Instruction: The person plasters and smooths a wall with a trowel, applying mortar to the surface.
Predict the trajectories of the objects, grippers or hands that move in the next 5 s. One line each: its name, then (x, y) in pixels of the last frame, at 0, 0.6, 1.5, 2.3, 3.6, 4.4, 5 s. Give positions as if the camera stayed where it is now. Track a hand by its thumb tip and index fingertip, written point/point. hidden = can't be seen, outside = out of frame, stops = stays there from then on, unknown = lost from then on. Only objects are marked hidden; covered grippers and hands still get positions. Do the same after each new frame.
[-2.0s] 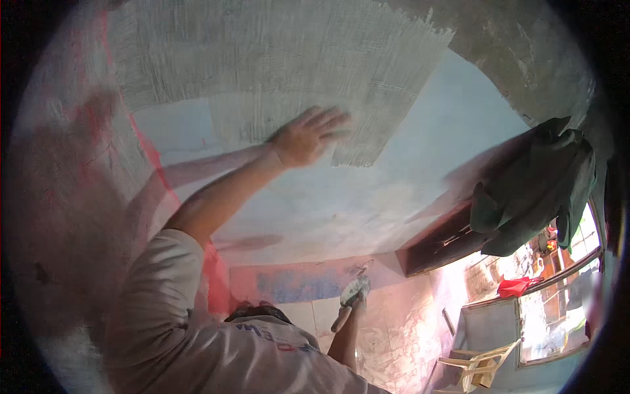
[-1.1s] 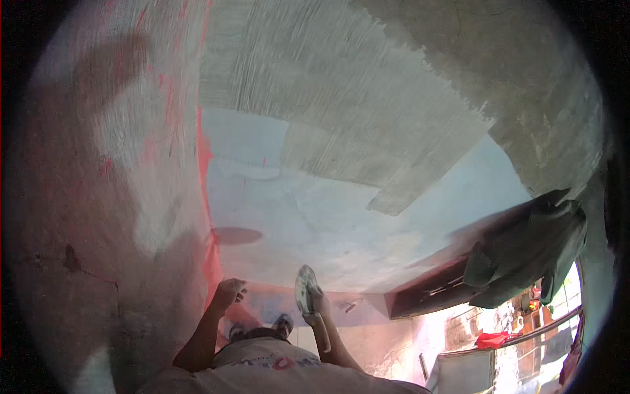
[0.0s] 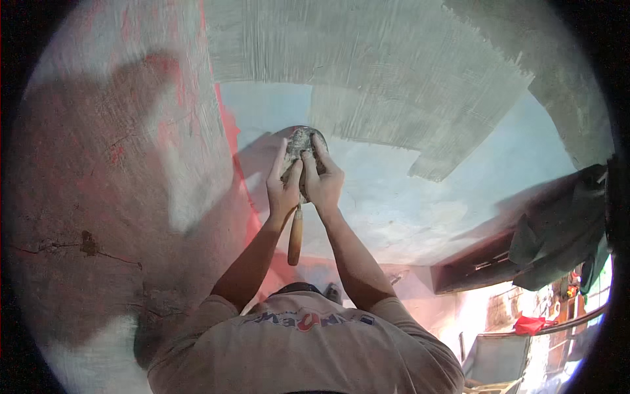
oval trowel with wooden handle: (301, 162) (301, 160) (298, 163) (301, 164) (297, 158) (301, 129) (296, 156)
left hand: (298, 166)/(285, 143) (295, 162)/(291, 142) (294, 161)/(290, 143) (297, 158)/(293, 139) (292, 151)/(288, 131) (293, 138)/(288, 119) (293, 139)/(289, 120)
right hand: (308, 157)/(317, 139) (305, 153)/(314, 138) (303, 153)/(313, 138) (306, 152)/(318, 139) (302, 144)/(313, 130) (306, 130)/(317, 114) (302, 131)/(314, 117)

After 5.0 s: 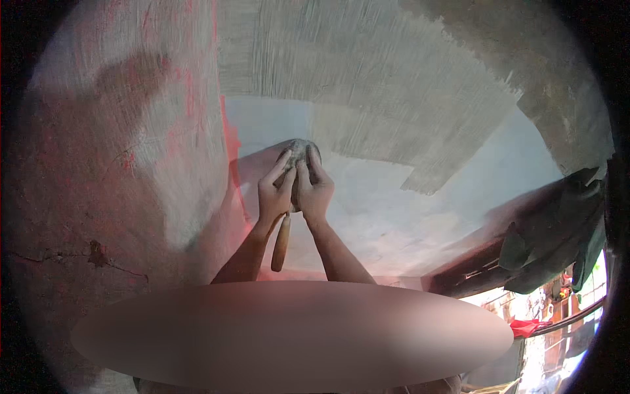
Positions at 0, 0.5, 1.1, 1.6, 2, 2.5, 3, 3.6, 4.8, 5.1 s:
oval trowel with wooden handle: (297, 172) (301, 154) (295, 177) (300, 163) (299, 155) (294, 182) (294, 182) (295, 174) (300, 153) (297, 169)
left hand: (295, 156)/(291, 136) (297, 149)/(294, 129) (291, 171)/(289, 155) (293, 167)/(291, 151) (292, 159)/(291, 141) (290, 175)/(287, 158) (289, 177)/(287, 162) (288, 174)/(286, 157) (293, 152)/(291, 134) (292, 152)/(291, 135)
right hand: (305, 148)/(315, 134) (307, 143)/(318, 127) (301, 167)/(311, 153) (305, 161)/(315, 146) (305, 154)/(316, 138) (300, 170)/(309, 157) (300, 171)/(310, 158) (299, 169)/(308, 156) (305, 144)/(316, 128) (303, 147)/(315, 131)

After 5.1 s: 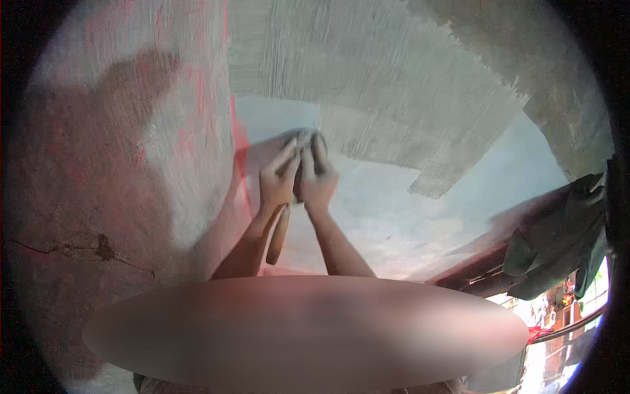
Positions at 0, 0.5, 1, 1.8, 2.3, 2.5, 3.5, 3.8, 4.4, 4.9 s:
oval trowel with wooden handle: (302, 165) (299, 178) (298, 179) (304, 158) (302, 173) (307, 137) (306, 142) (304, 140) (313, 133) (368, 230)
left hand: (297, 148)/(297, 131) (292, 177)/(291, 161) (294, 166)/(292, 150) (298, 156)/(297, 138) (300, 150)/(298, 131) (300, 143)/(300, 125) (299, 140)/(298, 122) (297, 138)/(295, 119) (305, 130)/(303, 112) (303, 123)/(295, 101)
right hand: (309, 143)/(321, 127) (304, 172)/(312, 159) (306, 160)/(314, 147) (311, 150)/(319, 137) (310, 145)/(321, 129) (312, 137)/(323, 122) (313, 135)/(323, 120) (309, 133)/(321, 118) (319, 125)/(329, 111) (382, 222)/(391, 214)

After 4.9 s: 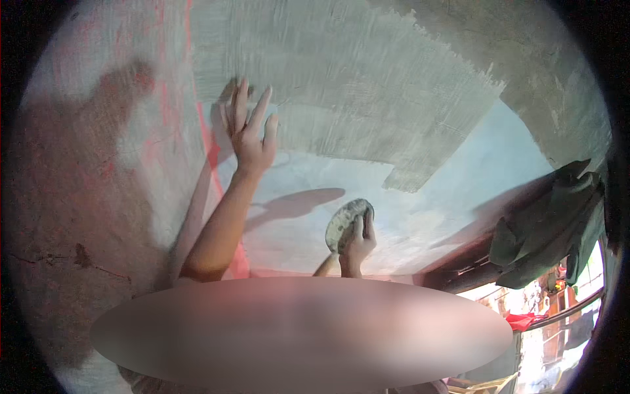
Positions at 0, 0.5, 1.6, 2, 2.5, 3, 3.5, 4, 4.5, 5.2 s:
oval trowel with wooden handle: (345, 227) (377, 238) (275, 166) (275, 170) (272, 173) (273, 203) (276, 188) (276, 186) (275, 184) (273, 180)
left hand: (272, 124)/(263, 103) (335, 156)/(336, 133) (268, 167)/(266, 161) (268, 166)/(267, 160) (267, 166)/(266, 161) (261, 201)/(263, 192) (270, 188)/(268, 178) (272, 184)/(267, 174) (270, 182)/(268, 173) (269, 180)/(267, 171)
right hand: (359, 218)/(368, 210) (389, 228)/(396, 220) (282, 158)/(290, 145) (282, 159)/(291, 148) (278, 160)/(288, 147) (279, 197)/(293, 185) (281, 184)/(283, 180) (282, 182)/(282, 179) stops

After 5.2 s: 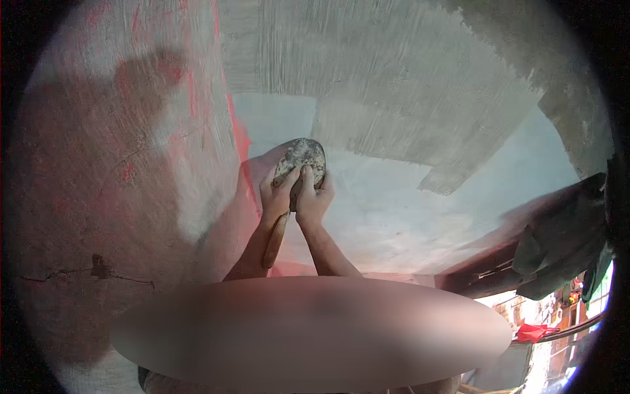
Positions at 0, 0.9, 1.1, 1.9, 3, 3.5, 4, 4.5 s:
oval trowel with wooden handle: (300, 170) (301, 163) (302, 152) (301, 165) (301, 174) (299, 187) (300, 175) (301, 172)
left hand: (296, 170)/(294, 161) (296, 161)/(293, 151) (298, 156)/(294, 144) (299, 151)/(296, 141) (302, 154)/(299, 144) (294, 187)/(291, 178) (296, 175)/(293, 168) (296, 172)/(294, 164)
right hand: (308, 169)/(308, 168) (309, 159)/(311, 158) (310, 154)/(311, 151) (313, 150)/(314, 145) (314, 153)/(317, 149) (305, 186)/(306, 185) (308, 173)/(308, 171) (308, 171)/(310, 171)

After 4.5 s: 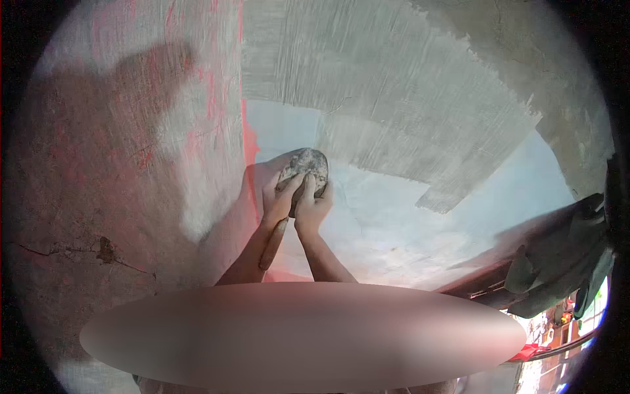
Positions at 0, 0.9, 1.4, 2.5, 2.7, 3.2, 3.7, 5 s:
oval trowel with wooden handle: (303, 178) (302, 179) (304, 164) (307, 141) (310, 143) (307, 160) (311, 157) (420, 294)
left hand: (298, 178)/(297, 170) (299, 171)/(298, 163) (300, 159)/(298, 150) (302, 143)/(301, 134) (302, 140)/(300, 130) (305, 156)/(302, 146) (307, 153)/(305, 144) (390, 168)/(396, 146)
right hand: (311, 177)/(312, 178) (312, 172)/(313, 175) (314, 163)/(318, 159) (316, 145)/(321, 140) (318, 144)/(325, 141) (314, 158)/(324, 152) (320, 153)/(328, 148) (430, 295)/(430, 294)

